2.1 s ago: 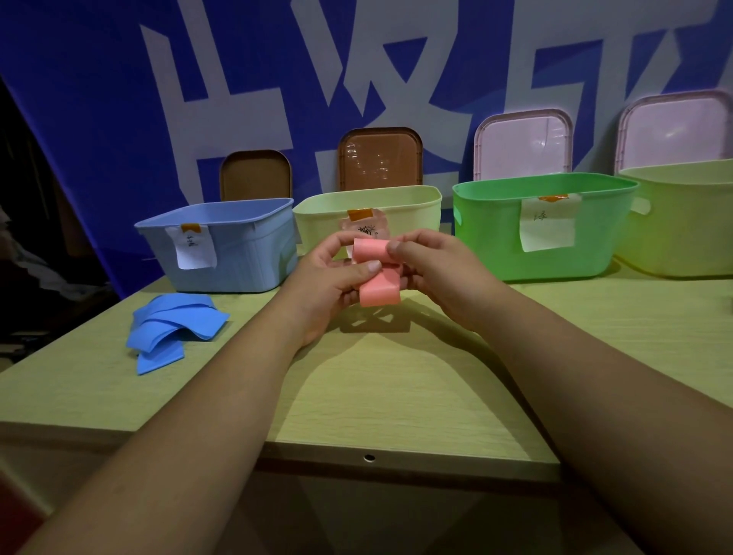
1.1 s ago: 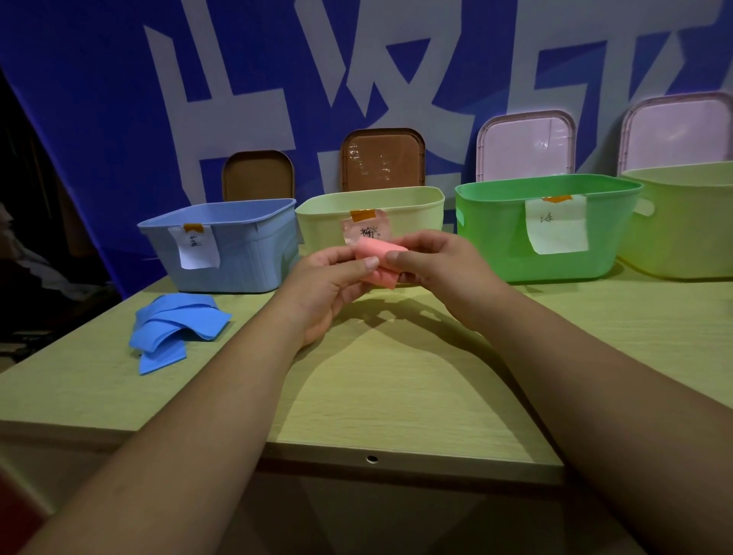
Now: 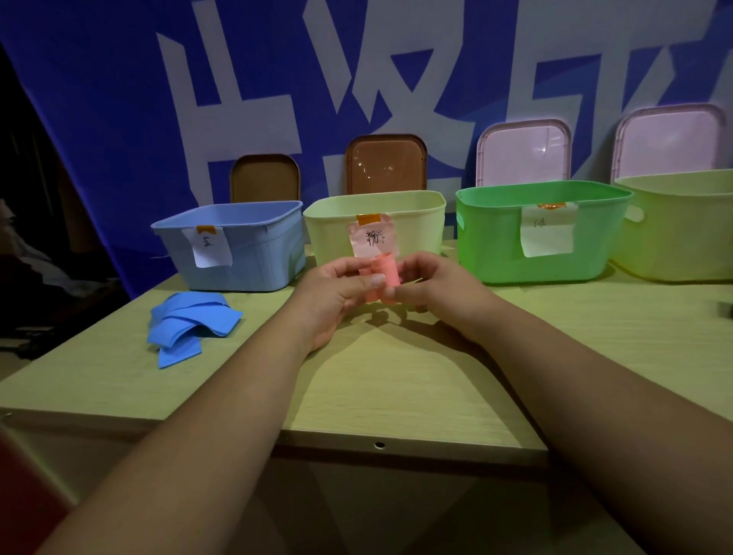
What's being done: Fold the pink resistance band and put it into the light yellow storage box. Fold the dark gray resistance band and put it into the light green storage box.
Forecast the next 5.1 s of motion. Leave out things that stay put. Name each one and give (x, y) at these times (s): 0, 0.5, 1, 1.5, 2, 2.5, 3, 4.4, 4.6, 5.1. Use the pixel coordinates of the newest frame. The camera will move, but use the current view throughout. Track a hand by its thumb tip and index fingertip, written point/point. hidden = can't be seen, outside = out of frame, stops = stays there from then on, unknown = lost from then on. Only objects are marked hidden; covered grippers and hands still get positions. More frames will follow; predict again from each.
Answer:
pink resistance band: (384, 275) (381, 286) (396, 254) (407, 159) (417, 249) (425, 269) (424, 247) hidden hidden hidden
left hand: (386, 285)/(379, 267) (377, 295)/(369, 286) (392, 260)/(386, 259) (399, 153)/(396, 157) (417, 243)/(404, 250) (423, 263)/(408, 272) (417, 234)/(405, 243) outside outside outside
right hand: (386, 298)/(389, 277) (382, 300)/(391, 293) (398, 269)/(408, 269) (446, 157)/(435, 157) (447, 205)/(441, 199) (443, 198)/(436, 199) (441, 189)/(438, 198) outside outside outside

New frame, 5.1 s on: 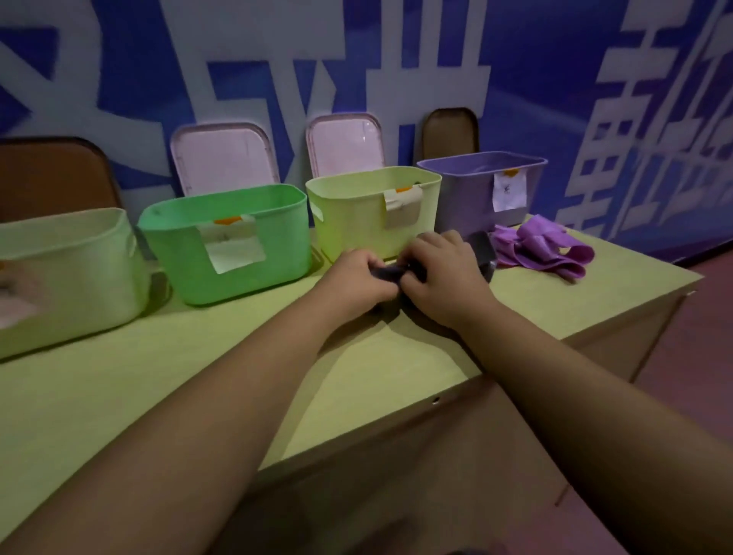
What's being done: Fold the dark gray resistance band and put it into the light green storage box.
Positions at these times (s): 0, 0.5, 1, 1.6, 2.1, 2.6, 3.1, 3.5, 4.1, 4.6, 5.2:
dark gray resistance band: (392, 272) (313, 266) (212, 267) (205, 278) (227, 291) (207, 282) (192, 276) (189, 304) (194, 312) (191, 317) (192, 326)
left hand: (396, 290)/(386, 276) (291, 258)/(288, 279) (121, 140)/(171, 148) (191, 186)/(212, 209) (200, 202)/(209, 195) (157, 180)/(165, 179) (128, 178)/(140, 186) (122, 190)/(136, 196) (143, 192)/(149, 194) (153, 209)/(154, 208) (173, 219)/(177, 218)
right hand: (404, 274)/(401, 265) (354, 216)/(352, 221) (305, 242)/(308, 252) (243, 191)/(221, 194) (229, 220)/(208, 214) (198, 252)/(187, 262) (164, 280)/(150, 285) (167, 302)/(159, 316) (181, 270)/(181, 278) (188, 271)/(186, 281) (213, 238)/(210, 238)

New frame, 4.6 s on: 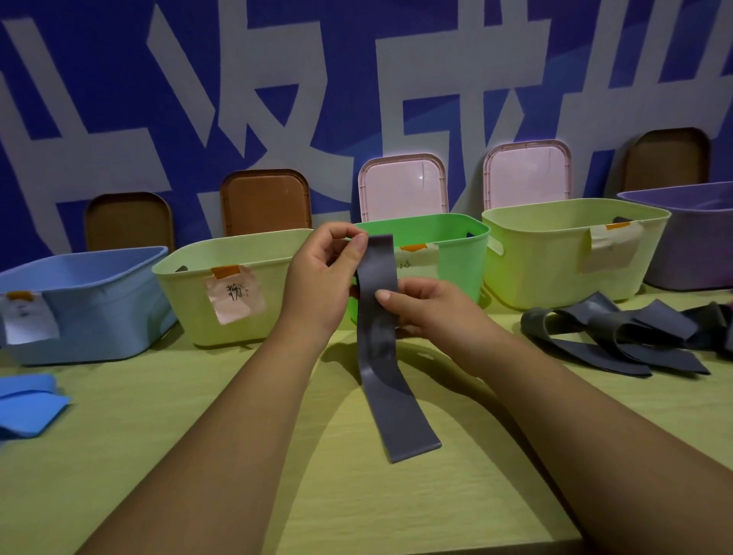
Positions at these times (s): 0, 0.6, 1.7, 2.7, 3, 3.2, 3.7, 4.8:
dark gray resistance band: (379, 343) (378, 352) (378, 354) (618, 301) (679, 378) (669, 386) (652, 407) (653, 422)
dark gray resistance band: (584, 339) (584, 339) (584, 339) (584, 339) (584, 339) (584, 339) (531, 331) (509, 335)
left hand: (362, 235)/(364, 234) (378, 246)/(383, 245) (386, 254)/(389, 253) (636, 328)/(631, 335) (670, 355)/(690, 382) (599, 296)/(586, 328) (543, 295)/(541, 304) (542, 341)/(526, 311)
right hand: (380, 296)/(376, 306) (405, 267)/(401, 266) (415, 255)/(408, 267) (707, 114)/(692, 116) outside/(725, 211) (721, 238)/(702, 242) (674, 265)/(661, 271) (649, 276)/(636, 278)

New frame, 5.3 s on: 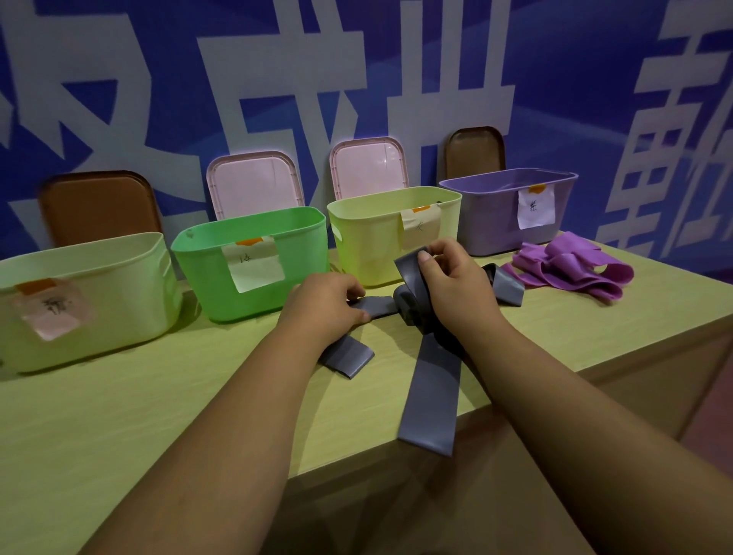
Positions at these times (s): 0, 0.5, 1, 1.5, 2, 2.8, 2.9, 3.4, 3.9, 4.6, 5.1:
dark gray resistance band: (371, 308) (372, 310) (374, 312) (371, 309) (372, 306) (364, 308) (364, 308) (360, 317) (366, 328) stops
left hand: (368, 314)/(362, 290) (368, 313)/(365, 297) (362, 309)/(368, 305) (367, 312)/(372, 293) (370, 295)/(366, 291) (375, 274)/(377, 264) (376, 276)/(380, 264) (378, 283)/(373, 280) (372, 300)/(376, 290) (377, 298)/(372, 286) (385, 303)/(374, 278)
right hand: (425, 249)/(419, 254) (424, 250)/(418, 254) (424, 252)/(418, 253) (423, 252)/(417, 254) (421, 253)/(416, 257) (404, 268)/(401, 276) (406, 267)/(403, 276) stops

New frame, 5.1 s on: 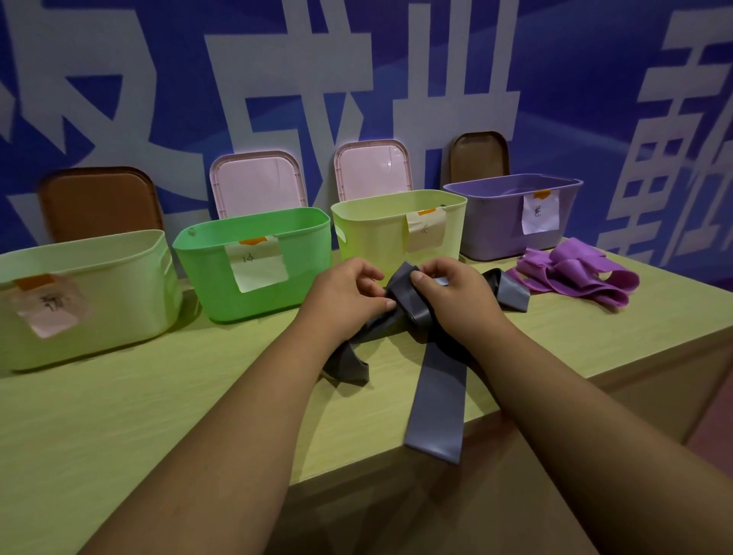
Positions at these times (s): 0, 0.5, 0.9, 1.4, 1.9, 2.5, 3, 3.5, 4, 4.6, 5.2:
dark gray resistance band: (442, 364) (441, 358) (434, 325) (374, 310) (374, 313) (458, 407) (339, 414) (261, 395) (242, 368) (255, 352) (252, 322)
dark gray resistance band: (372, 328) (366, 314) (328, 306) (305, 255) (231, 186) (196, 349) (254, 366) (176, 367) (174, 332) (212, 356) (224, 330)
left hand: (389, 306)/(379, 280) (382, 295)/(374, 281) (336, 243)/(330, 232) (233, 124)/(244, 142) (92, 137)/(75, 112) (141, 317)/(133, 330) (149, 171)/(184, 219) (124, 102)/(145, 102) (141, 26)/(155, 42) (172, 31)/(196, 87) (164, 94)/(210, 56)
right hand: (416, 270)/(413, 279) (419, 267)/(410, 278) (410, 213)/(376, 232) (342, 118)/(313, 140) (354, 94)/(343, 86) (293, 278)/(292, 299) (259, 224)/(242, 242) (254, 174)/(240, 197) (202, 92)/(192, 118) (227, 101)/(207, 145) (229, 78)/(258, 145)

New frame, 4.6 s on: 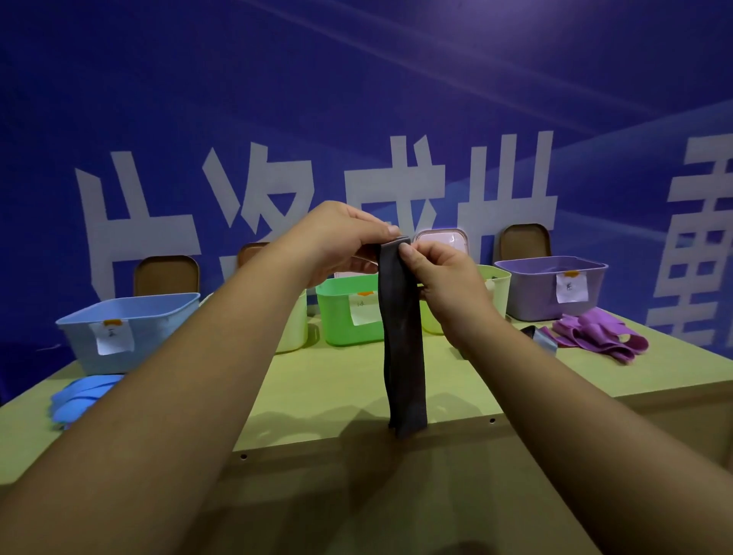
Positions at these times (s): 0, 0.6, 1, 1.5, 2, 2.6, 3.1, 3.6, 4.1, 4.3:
dark gray resistance band: (405, 334) (401, 324) (383, 311) (423, 330) (435, 362) (447, 338) (466, 321) (479, 314) (505, 343) (511, 342)
dark gray resistance band: (389, 334) (391, 327) (374, 316) (416, 334) (429, 364) (441, 342) (466, 328) (476, 318) (502, 345) (507, 345)
left hand: (397, 229)/(396, 240) (386, 242)/(400, 230) (376, 221)/(391, 211) (405, 256)/(418, 247) (417, 289)/(425, 282) (450, 320)/(456, 342) (475, 321)/(481, 328) (469, 319)/(491, 329) (497, 348)/(507, 368) (503, 346)/(491, 373)
right hand: (407, 246)/(396, 258) (407, 238)/(407, 255) (377, 276)/(369, 280) (410, 295)/(403, 301) (421, 323)/(418, 324) (450, 296)/(449, 285) (473, 271)/(470, 256) (485, 256)/(486, 251) (512, 282)/(515, 274) (518, 290)/(520, 281)

